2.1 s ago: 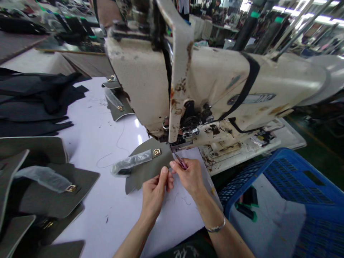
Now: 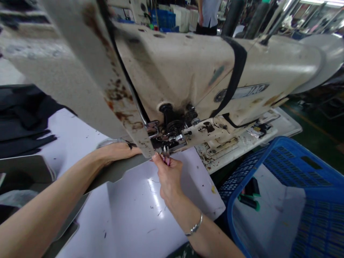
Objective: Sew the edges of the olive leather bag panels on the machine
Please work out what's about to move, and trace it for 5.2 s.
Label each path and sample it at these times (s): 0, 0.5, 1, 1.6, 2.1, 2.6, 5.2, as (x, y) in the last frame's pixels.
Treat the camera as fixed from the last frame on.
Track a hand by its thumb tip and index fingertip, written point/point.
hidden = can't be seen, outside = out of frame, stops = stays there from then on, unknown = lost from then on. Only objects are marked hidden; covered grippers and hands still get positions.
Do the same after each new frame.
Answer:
olive leather panel with wrapped handle: (114, 171) (113, 172) (124, 190) (173, 190) (168, 191) (166, 191) (162, 175)
pink thread snips: (166, 157) (165, 156) (166, 157) (177, 152) (177, 164) (180, 166) (177, 152)
right hand: (154, 152)/(154, 163) (153, 151)/(152, 164) (154, 152)/(157, 166) (159, 156)/(161, 161) (159, 171)/(166, 174) (160, 173)/(163, 178) (164, 151)/(172, 162)

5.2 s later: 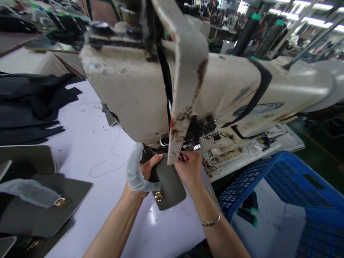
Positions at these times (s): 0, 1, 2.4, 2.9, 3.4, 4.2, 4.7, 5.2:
olive leather panel with wrapped handle: (167, 179) (146, 171) (145, 168) (146, 169) (154, 173) (156, 172) (156, 171) (156, 169)
pink thread snips: (183, 157) (179, 156) (178, 157) (175, 159) stops
right hand: (170, 155)/(177, 167) (164, 155)/(164, 164) (164, 154)/(163, 163) (161, 158)/(161, 167) (160, 160)/(162, 163) (162, 160)/(163, 163) (162, 158)/(166, 160) (162, 161)/(164, 164)

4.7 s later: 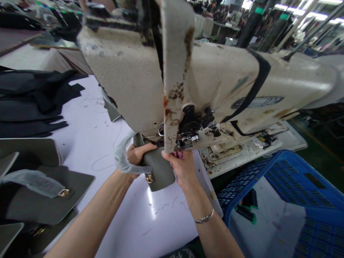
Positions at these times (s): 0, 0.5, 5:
olive leather panel with wrapped handle: (156, 165) (156, 163) (144, 148)
pink thread snips: (178, 153) (176, 155) (170, 161)
right hand: (162, 152)/(166, 155) (162, 155)/(164, 159) (160, 149)/(153, 163)

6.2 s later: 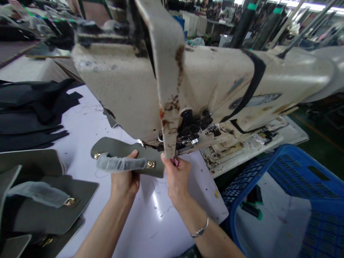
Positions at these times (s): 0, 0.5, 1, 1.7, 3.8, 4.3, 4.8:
olive leather panel with wrapped handle: (128, 158) (124, 176) (139, 169) (125, 181) (123, 169) (119, 179) (148, 203)
pink thread snips: (176, 161) (180, 164) (181, 162) (184, 159) (174, 160) (173, 160) (177, 160)
left hand: (139, 151)/(135, 149) (142, 167)/(139, 166) (148, 186)/(145, 179) (164, 162)/(164, 154) unknown
right hand: (164, 153)/(170, 170) (170, 159)/(168, 166) (170, 159)/(171, 172) (170, 157)/(169, 165) (163, 150)/(156, 162) (162, 150)/(156, 160) (164, 154)/(167, 166)

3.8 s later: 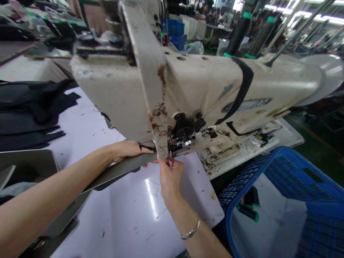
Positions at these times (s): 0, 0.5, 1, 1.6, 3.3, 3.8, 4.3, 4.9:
olive leather panel with wrapped handle: (118, 171) (114, 181) (143, 204) (172, 189) hidden (135, 159) (135, 159) hidden
olive leather panel with wrapped handle: hidden outside outside outside outside outside outside (133, 203)
pink thread snips: (170, 162) (169, 162) (173, 162) (179, 157) hidden hidden hidden (172, 179)
right hand: (159, 152)/(153, 163) (159, 151)/(153, 161) (161, 156)/(163, 168) (163, 155)/(165, 164) unknown

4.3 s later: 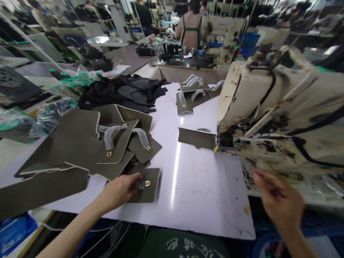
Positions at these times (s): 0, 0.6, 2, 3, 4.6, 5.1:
olive leather panel with wrapped handle: (137, 186) (203, 159) (206, 131) (207, 125) (197, 132) (194, 142)
pink thread snips: hidden (220, 164) (227, 158) (224, 155) (223, 153) (225, 157)
left hand: (137, 186)/(144, 181) (186, 150)/(183, 144) (201, 136)/(197, 132) (205, 129)/(200, 125) (195, 143)/(189, 139) unknown
right hand: (242, 179)/(241, 176) (203, 158)/(206, 167) (214, 149)/(211, 157) (213, 142)/(207, 150) (213, 143)/(216, 154) (216, 150)/(218, 164)

